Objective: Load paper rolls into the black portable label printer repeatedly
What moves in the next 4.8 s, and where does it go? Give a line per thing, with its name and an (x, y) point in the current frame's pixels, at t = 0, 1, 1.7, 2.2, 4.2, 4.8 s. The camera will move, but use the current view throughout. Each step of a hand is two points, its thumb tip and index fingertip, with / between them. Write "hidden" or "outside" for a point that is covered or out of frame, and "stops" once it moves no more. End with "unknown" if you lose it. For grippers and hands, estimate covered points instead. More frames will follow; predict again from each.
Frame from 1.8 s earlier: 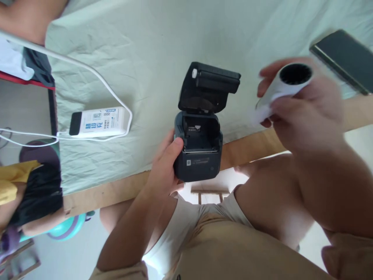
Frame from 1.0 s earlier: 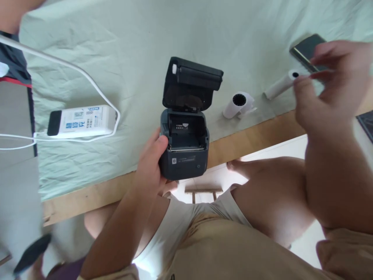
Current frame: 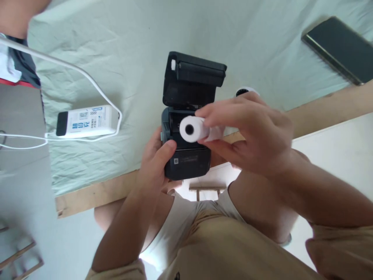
thin paper roll with wide black core: (245, 93) (245, 93) (245, 93) (245, 93) (241, 99) (183, 133)
white paper roll with narrow core: (199, 129) (190, 141) hidden hidden (274, 83) (274, 83)
left hand: (179, 134)/(180, 128) (191, 154)/(174, 121) (181, 138)/(177, 126) (152, 124)/(172, 130) (172, 133)/(179, 128) (174, 130)/(177, 125)

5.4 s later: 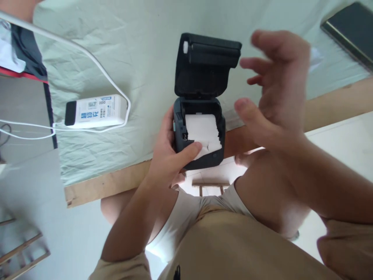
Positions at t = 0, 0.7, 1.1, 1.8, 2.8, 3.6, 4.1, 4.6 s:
thin paper roll with wide black core: (202, 130) hidden hidden hidden (209, 127) (258, 92) (249, 86) (249, 86)
white paper roll with narrow core: (314, 59) (314, 59) (314, 59) (314, 59) (314, 59) (314, 59) (314, 59) (345, 27)
left hand: (208, 140)/(183, 105) (202, 127)/(191, 111) (201, 132)/(192, 113) (170, 111)/(186, 114) (173, 111)/(190, 114) (182, 113)/(190, 113) (184, 113)/(191, 113) (185, 115)/(188, 111)

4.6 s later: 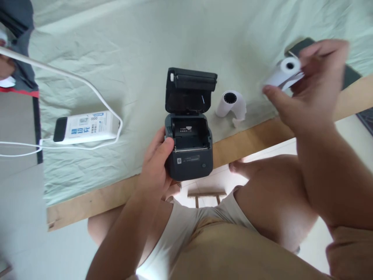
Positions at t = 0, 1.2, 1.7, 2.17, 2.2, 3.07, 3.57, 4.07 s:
white paper roll with narrow core: (283, 75) (193, 147) hidden hidden hidden (190, 142) (192, 144) hidden
left hand: (174, 132)/(178, 127) (194, 154)/(181, 130) (188, 143)/(181, 130) (167, 131)/(178, 127) (164, 130)/(177, 128) (160, 127)/(175, 133) (170, 134)/(186, 140) (165, 132)/(184, 134)
right hand: (226, 121)/(220, 97) (225, 126)/(230, 87) (202, 145)/(231, 153) (199, 142)/(225, 150) (201, 141)/(224, 151) (223, 117)/(245, 126) (198, 142)/(186, 129) unknown

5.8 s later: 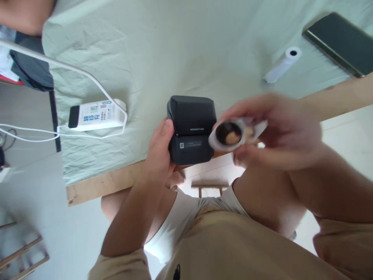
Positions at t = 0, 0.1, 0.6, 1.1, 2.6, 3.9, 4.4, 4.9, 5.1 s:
thin paper roll with wide black core: (234, 134) (203, 162) (203, 113) (190, 126) hidden (193, 130) (194, 126) (216, 123) (297, 59)
left hand: (166, 114)/(183, 121) (165, 113)/(184, 122) (170, 117)/(183, 122) (176, 119)/(183, 118) (185, 124)/(183, 116) (163, 112)/(177, 115) (178, 119)/(185, 117) (180, 117)/(182, 111) (175, 115)/(177, 110)
right hand: (225, 145)/(217, 125) (215, 159)/(199, 155) (206, 118)/(199, 111) (192, 138)/(194, 138) (200, 130)/(193, 102) (214, 106)/(216, 100) (204, 115)/(201, 118) (219, 124)/(205, 99) (263, 72)/(255, 51)

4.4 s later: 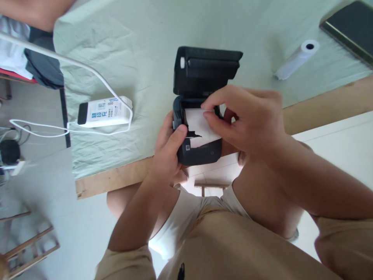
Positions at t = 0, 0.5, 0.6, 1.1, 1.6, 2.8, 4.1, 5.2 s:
thin paper roll with wide black core: (201, 124) (228, 119) (323, 49) (243, 97) (239, 93) stops
white paper roll with narrow core: (297, 60) (297, 60) (297, 60) (297, 60) (297, 60) (243, 117) (203, 130) (204, 131)
left hand: (185, 116)/(191, 114) (187, 114)/(188, 108) (182, 112)/(184, 107) (186, 115)/(187, 107) (186, 116)/(186, 106) (190, 117)/(190, 109) (202, 134)/(187, 106) (197, 130)/(187, 107)
right hand: (212, 112)/(208, 116) (229, 122)/(214, 95) (280, 66)/(271, 43) (232, 107)/(233, 91) (285, 64)/(307, 16) (225, 126)/(231, 111) (216, 127)/(224, 133) (208, 131)/(232, 127)

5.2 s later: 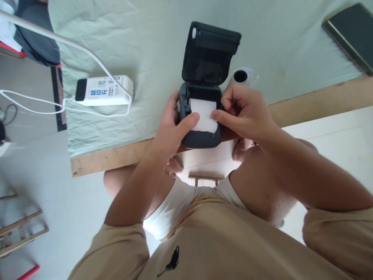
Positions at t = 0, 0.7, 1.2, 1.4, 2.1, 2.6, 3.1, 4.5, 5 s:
left hand: (197, 111)/(188, 91) (203, 117)/(190, 91) (202, 120)/(190, 92) (201, 119)/(190, 92) (202, 123)/(188, 90) (202, 125)/(189, 90) (204, 121)/(191, 89) (202, 110)/(190, 96) (198, 110)/(191, 96)
right hand: (207, 115)/(229, 113) (216, 102)/(221, 113) (216, 102)/(222, 115) (216, 102)/(223, 115) (232, 92)/(233, 117) (231, 93)/(233, 117) (225, 95)/(233, 116) (213, 110)/(241, 118) (239, 92)/(240, 122)

